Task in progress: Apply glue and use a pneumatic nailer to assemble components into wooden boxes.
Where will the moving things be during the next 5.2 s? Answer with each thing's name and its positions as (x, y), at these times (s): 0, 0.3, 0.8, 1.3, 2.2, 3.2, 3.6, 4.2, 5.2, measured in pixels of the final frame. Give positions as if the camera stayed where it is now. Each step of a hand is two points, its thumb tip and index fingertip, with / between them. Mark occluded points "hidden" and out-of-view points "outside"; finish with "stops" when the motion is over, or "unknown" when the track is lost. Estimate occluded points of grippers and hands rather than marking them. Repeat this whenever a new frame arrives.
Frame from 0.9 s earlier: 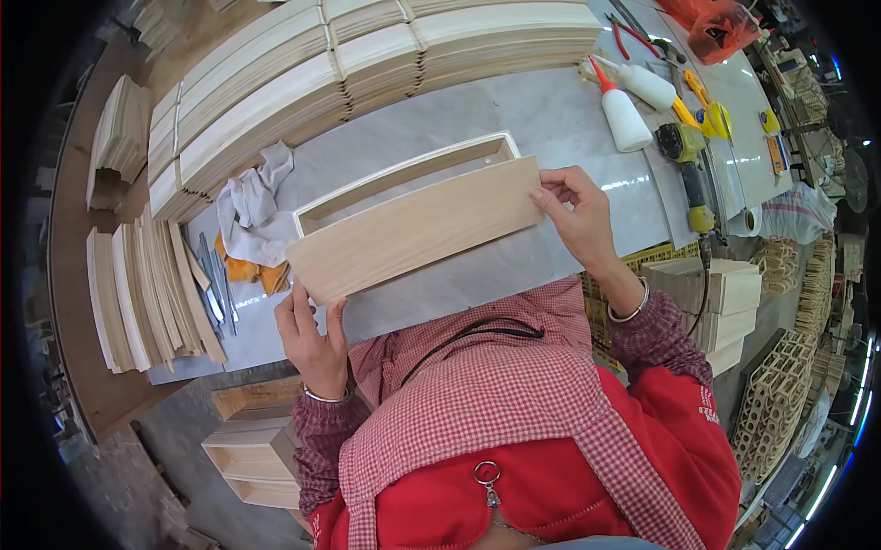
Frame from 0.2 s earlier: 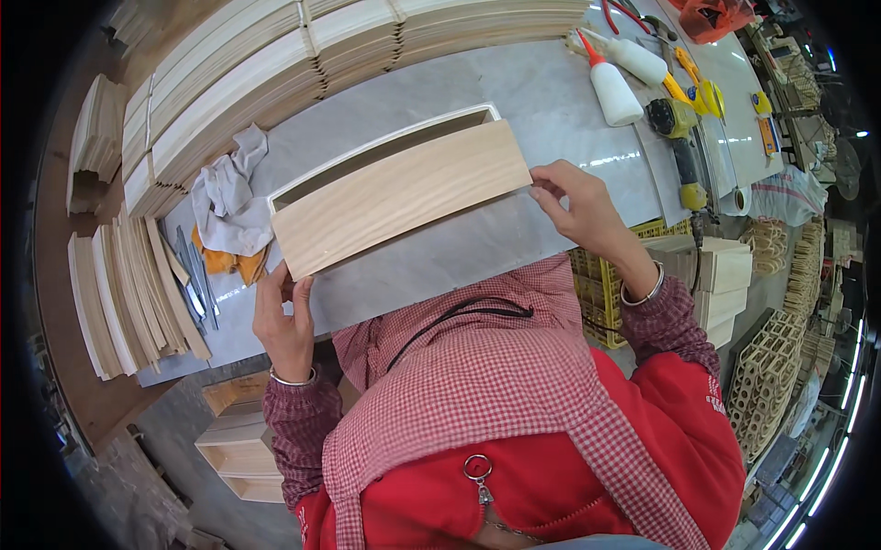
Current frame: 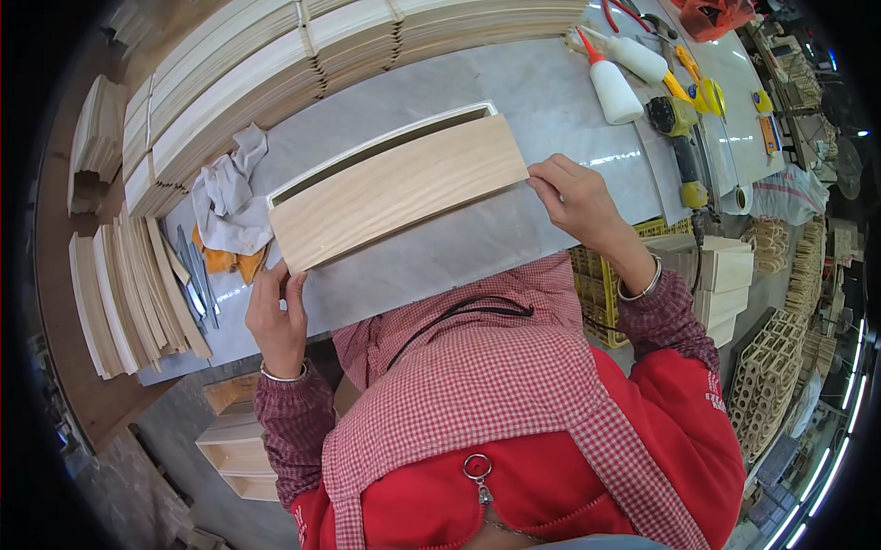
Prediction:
narrow wooden strip: hidden hidden hidden (164, 270) (245, 229) (371, 141) (374, 146) (382, 145) (380, 150)
left hand: (297, 275)/(287, 264) (294, 275)/(287, 266) (311, 270)/(295, 259) (210, 341)/(199, 342) (225, 361)/(222, 348) (267, 198)/(263, 193) (266, 202)/(264, 194) (263, 194)/(262, 194) (279, 225)/(274, 211)
right hand: (538, 183)/(534, 175) (540, 179)/(533, 174) (554, 173)/(545, 165) (571, 166)/(563, 156) (513, 133)/(493, 89) (494, 100)/(484, 94) (495, 104)/(486, 98) (499, 97)/(494, 93) (524, 116)/(515, 113)

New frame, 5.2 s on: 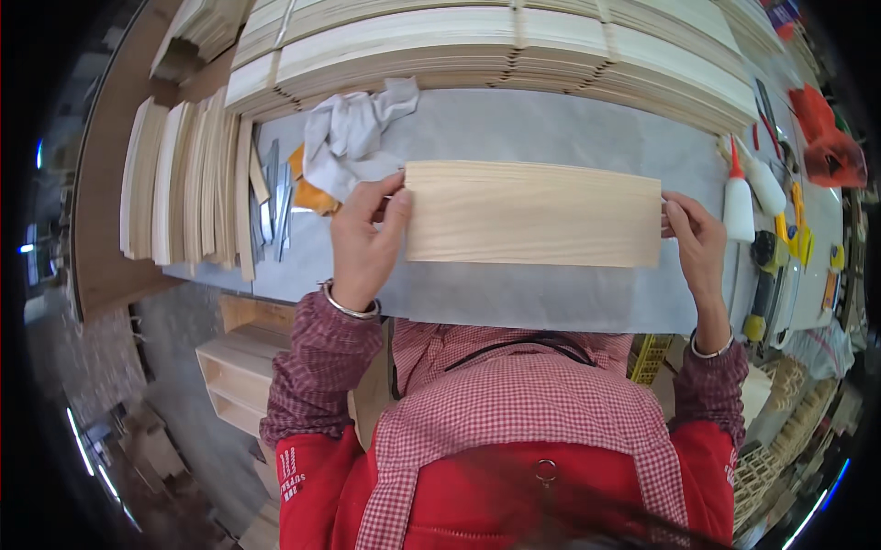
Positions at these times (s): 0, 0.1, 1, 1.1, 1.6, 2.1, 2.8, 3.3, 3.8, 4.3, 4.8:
wide thin wooden panel: (534, 221) (534, 220) (536, 228) (538, 221) (546, 219) (547, 215) (545, 214) (579, 220) (581, 219) (580, 222) (544, 224)
left hand: (404, 198)/(401, 180) (408, 205)/(404, 184) (401, 202)/(398, 183) (402, 201)/(398, 181) (479, 246)/(494, 161) (483, 256)/(516, 176) (580, 269)/(573, 168) (569, 270)/(566, 173) (557, 278)/(550, 172) (565, 272)/(563, 168) (402, 247)/(385, 220)
right hand: (670, 206)/(661, 196) (666, 211)/(658, 200) (655, 219)/(650, 204) (653, 219)/(650, 203) (626, 252)/(632, 174) (629, 254)/(613, 175) (615, 252)/(608, 177) (628, 263)/(640, 218) (635, 257)/(637, 224) (629, 280)/(640, 255) (652, 271)/(652, 250)

